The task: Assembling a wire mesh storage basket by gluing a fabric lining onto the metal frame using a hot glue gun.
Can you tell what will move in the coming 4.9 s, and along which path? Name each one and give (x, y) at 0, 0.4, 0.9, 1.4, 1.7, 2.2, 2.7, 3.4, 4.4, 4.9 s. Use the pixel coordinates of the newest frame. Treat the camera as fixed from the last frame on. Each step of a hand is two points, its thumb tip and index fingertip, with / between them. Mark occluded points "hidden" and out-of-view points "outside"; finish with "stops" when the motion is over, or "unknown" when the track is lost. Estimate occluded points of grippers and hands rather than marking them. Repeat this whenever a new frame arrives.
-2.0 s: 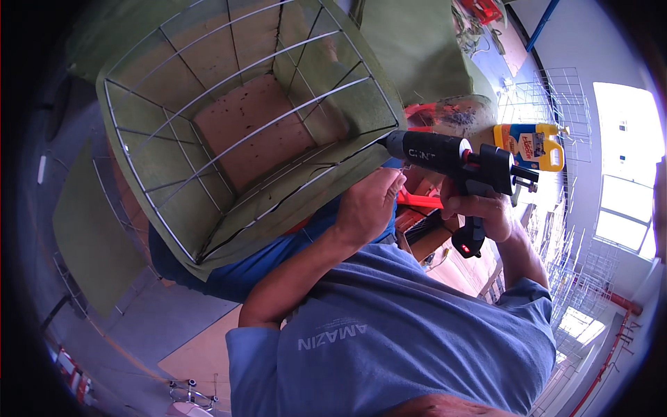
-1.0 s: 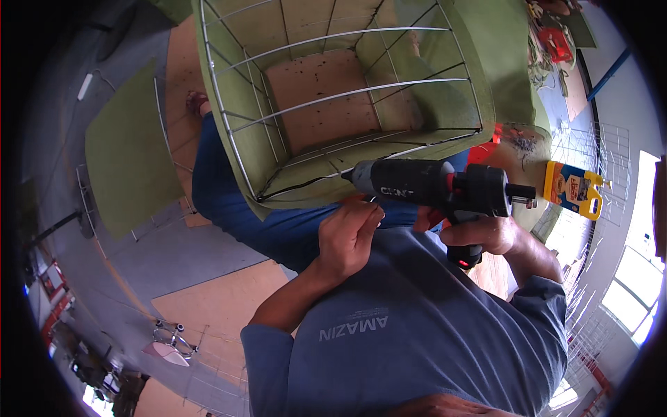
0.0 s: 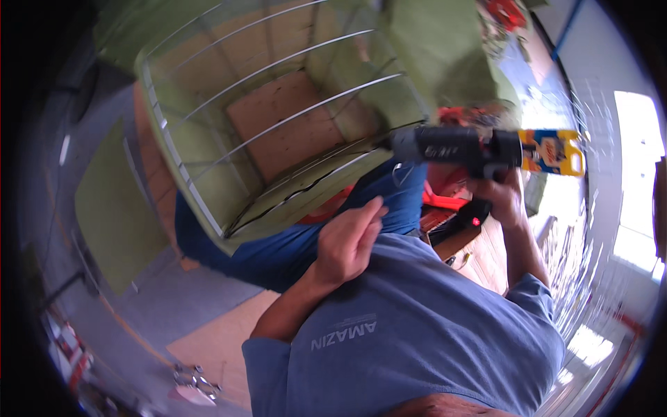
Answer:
wire basket with green fabric lining: (281, 115) (281, 115) (281, 115) (277, 108) (267, 91) (260, 92) (259, 92) (268, 92) (275, 94) (268, 101)
black hot glue gun: (469, 154) (511, 153) (504, 144) stops
left hand: (369, 220)/(374, 206) (267, 254)/(271, 250) (230, 245)/(212, 236) (233, 228)/(220, 231) (209, 200)/(202, 213) (205, 228)/(183, 228) (204, 208)/(195, 202) (243, 200)/(230, 177) (307, 177)/(295, 149) (284, 178)/(277, 178)
right hand: (476, 185)/(467, 161) (511, 159)/(508, 164) (408, 170)/(406, 157) (343, 168)/(331, 160) (324, 148)/(303, 130) (270, 199)/(233, 181) (267, 199)/(235, 180) (313, 206)/(292, 181) (358, 157)/(344, 126) (310, 173)/(314, 164)

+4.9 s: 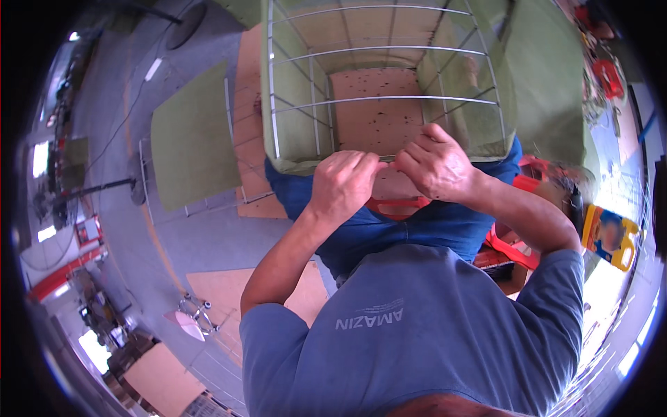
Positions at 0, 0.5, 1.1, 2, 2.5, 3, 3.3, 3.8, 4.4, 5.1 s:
wire basket with green fabric lining: (384, 92) (380, 90) (397, 75) (385, 67) (380, 81) (370, 87) (381, 100) (378, 109) stops
black hot glue gun: (574, 206) (574, 206) (574, 206) (574, 206) (574, 206) (572, 213) (594, 229) (455, 195) (384, 189) (438, 188)
left hand: (378, 166)/(372, 163) (288, 175)/(285, 161) (299, 145)/(300, 118) (415, 39)/(404, 28) (413, 202)/(403, 166) (404, 91)/(380, 77) (404, 100)/(400, 99) (384, 229)/(387, 208) (342, 230)/(353, 233) (387, 223)/(392, 225)
right hand: (402, 171)/(409, 164) (410, 166)/(407, 139) (525, 89)/(531, 80) (396, 185)/(378, 178) (569, 193)/(573, 190) (562, 232)/(558, 240) (577, 239)/(580, 230) (470, 261)/(449, 206) (411, 254)/(377, 218) (451, 257)/(433, 220)

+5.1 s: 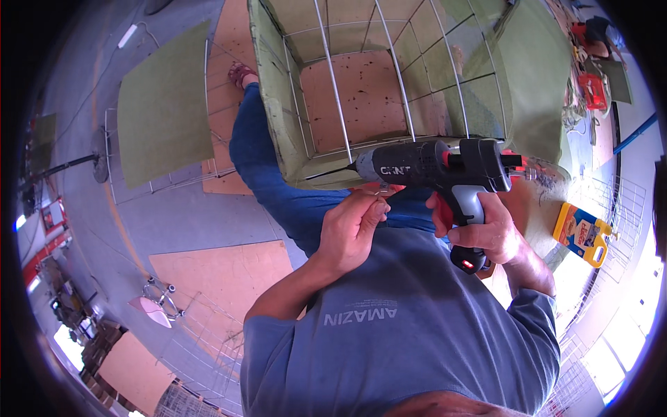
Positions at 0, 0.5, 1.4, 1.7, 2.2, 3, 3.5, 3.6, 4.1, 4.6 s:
black hot glue gun: (443, 172) (481, 179) (525, 187) (536, 187) (549, 187) (553, 219) stops
left hand: (382, 205)/(384, 207) (417, 202)/(413, 203) (465, 194)/(459, 196) (473, 191)/(466, 195) (496, 183)/(488, 190) (439, 213)/(442, 201) (324, 190)/(311, 181) (324, 183)/(313, 174) (324, 153)/(307, 154) (321, 175)/(314, 171)
right hand: (453, 243)/(432, 204) (477, 244)/(462, 205) (505, 244)/(499, 212) (515, 245)/(508, 210) (524, 242)/(521, 219) (549, 230)/(543, 232) (477, 174)/(487, 158) (443, 168)/(447, 152) (394, 181)/(388, 159) (368, 178)/(374, 166)

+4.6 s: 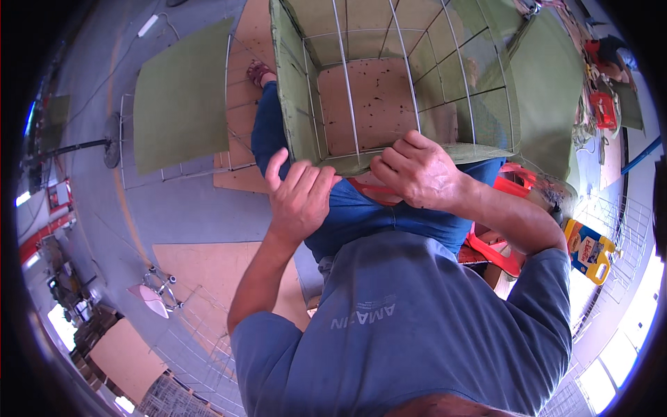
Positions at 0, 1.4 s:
wire basket with green fabric lining: (384, 89) (381, 72)
left hand: (334, 175)/(328, 170) (446, 162)/(437, 163)
right hand: (380, 181)/(387, 169) (478, 165)/(484, 161)

